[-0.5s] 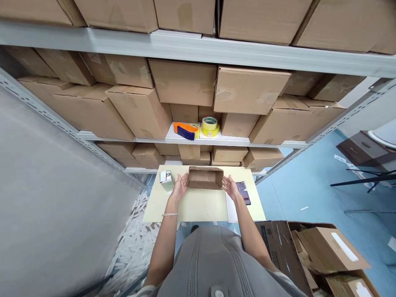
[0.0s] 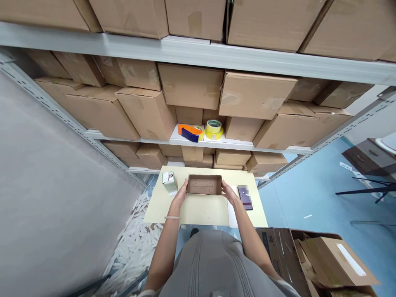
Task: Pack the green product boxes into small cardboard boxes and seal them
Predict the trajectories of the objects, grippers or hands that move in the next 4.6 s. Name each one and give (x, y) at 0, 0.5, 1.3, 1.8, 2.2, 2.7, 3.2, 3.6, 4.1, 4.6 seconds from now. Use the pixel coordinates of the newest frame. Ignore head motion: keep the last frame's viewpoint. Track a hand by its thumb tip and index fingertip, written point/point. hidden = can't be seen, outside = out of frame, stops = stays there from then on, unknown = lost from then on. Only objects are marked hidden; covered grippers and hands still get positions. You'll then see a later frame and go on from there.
small brown cardboard box: (205, 185) (196, 194) outside hidden hidden hidden hidden hidden hidden hidden
left hand: (187, 178)/(192, 179) (168, 197)/(178, 192) unknown
right hand: (223, 180)/(217, 181) (208, 177)/(212, 187) outside unknown

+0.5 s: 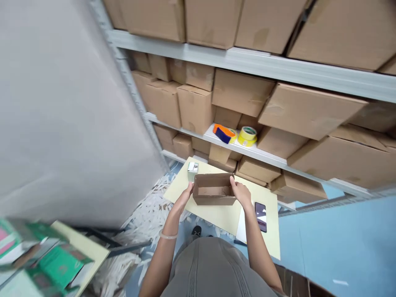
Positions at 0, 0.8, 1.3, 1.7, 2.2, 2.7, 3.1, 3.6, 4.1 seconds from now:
small brown cardboard box: (214, 189) outside outside outside outside outside outside outside outside
left hand: (191, 182)/(199, 182) outside unknown
right hand: (230, 178)/(230, 189) (59, 296)/(89, 271) outside outside outside outside outside outside outside

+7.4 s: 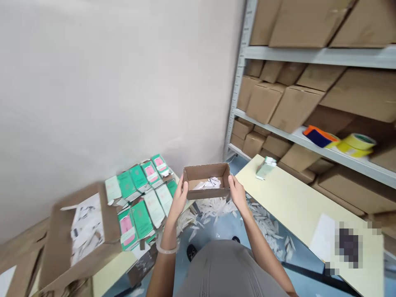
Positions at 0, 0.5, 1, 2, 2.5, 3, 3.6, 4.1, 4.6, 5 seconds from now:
small brown cardboard box: (207, 181) (297, 187) (315, 183) (313, 177) (308, 177) (309, 176) (307, 175) (308, 175) (305, 177) (305, 176)
handful of white paper scraps: (209, 183) (313, 187) (323, 180) (320, 173) stops
left hand: (186, 183)/(184, 174) (277, 179)/(271, 171) (296, 176)/(294, 168) (297, 172)/(292, 163) (281, 165)/(272, 153) (297, 174)/(292, 166) (293, 174)/(292, 176) (292, 174)/(293, 172) (280, 161)/(274, 154) (275, 165)/(273, 156)
right hand: (230, 177)/(227, 175) (330, 196)/(318, 196) (345, 196)/(335, 197) (336, 191)/(327, 192) (330, 189)/(323, 190) (325, 187)/(327, 187) (317, 183)/(315, 186) (318, 184)/(317, 183) (318, 187)/(317, 188) (321, 189)/(322, 186)

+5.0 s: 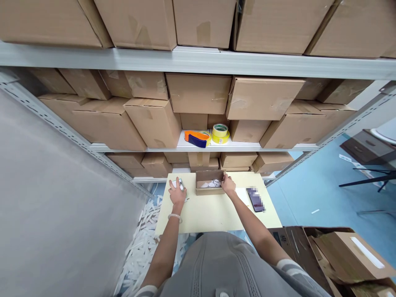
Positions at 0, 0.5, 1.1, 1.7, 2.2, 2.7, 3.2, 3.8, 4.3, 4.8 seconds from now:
green and pink product box: (180, 189) (179, 188) (166, 189) (198, 172) (213, 172) (213, 177) (213, 179) (214, 180) (215, 183) (216, 179)
left hand: (184, 188)/(177, 179) (183, 187)/(177, 179) (158, 191)/(145, 187) (187, 174)/(177, 169) (202, 171)/(195, 166) (200, 178)/(197, 174) (201, 184)/(198, 179) (201, 183)/(197, 179) (201, 183)/(197, 179) (200, 184)/(197, 174)
right hand: (224, 182)/(224, 179) (227, 180)/(227, 178) (199, 184)/(199, 175) (214, 167)/(210, 165) (227, 169)/(222, 170) (225, 173)/(222, 173) (224, 177)/(222, 178) (223, 181)/(224, 174) (222, 185)/(226, 176) (228, 179)/(226, 170)

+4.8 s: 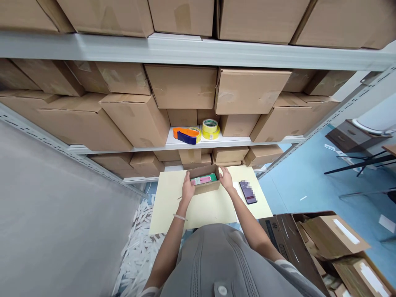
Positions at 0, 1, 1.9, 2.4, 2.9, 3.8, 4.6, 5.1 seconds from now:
orange and blue tape dispenser: (187, 135) (187, 135) (187, 135) (187, 135) (187, 135) (185, 136) (210, 169) (208, 174)
left hand: (192, 182)/(188, 172) (199, 189)/(198, 190) (193, 185)/(193, 186) (191, 182)/(188, 177) (200, 183)/(205, 172) (203, 187)/(206, 177) (200, 189)/(204, 179) (200, 184)/(203, 179)
right hand: (220, 175)/(218, 166) (212, 181)/(211, 181) (218, 180)/(217, 179) (217, 180)/(218, 181) unknown

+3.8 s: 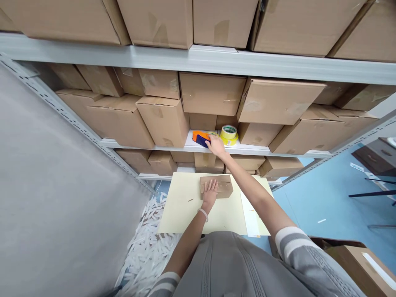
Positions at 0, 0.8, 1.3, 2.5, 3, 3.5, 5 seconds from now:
orange and blue tape dispenser: (204, 139) (225, 174) (222, 180) (221, 180) (211, 180) stops
left hand: (215, 192)/(219, 182) (213, 193)/(217, 184) (213, 188)/(216, 183) (206, 179)/(202, 177) unknown
right hand: (207, 141)/(208, 138) (231, 164)/(231, 172) (230, 170)/(231, 178) (228, 171)/(228, 178) (215, 172)/(218, 179) stops

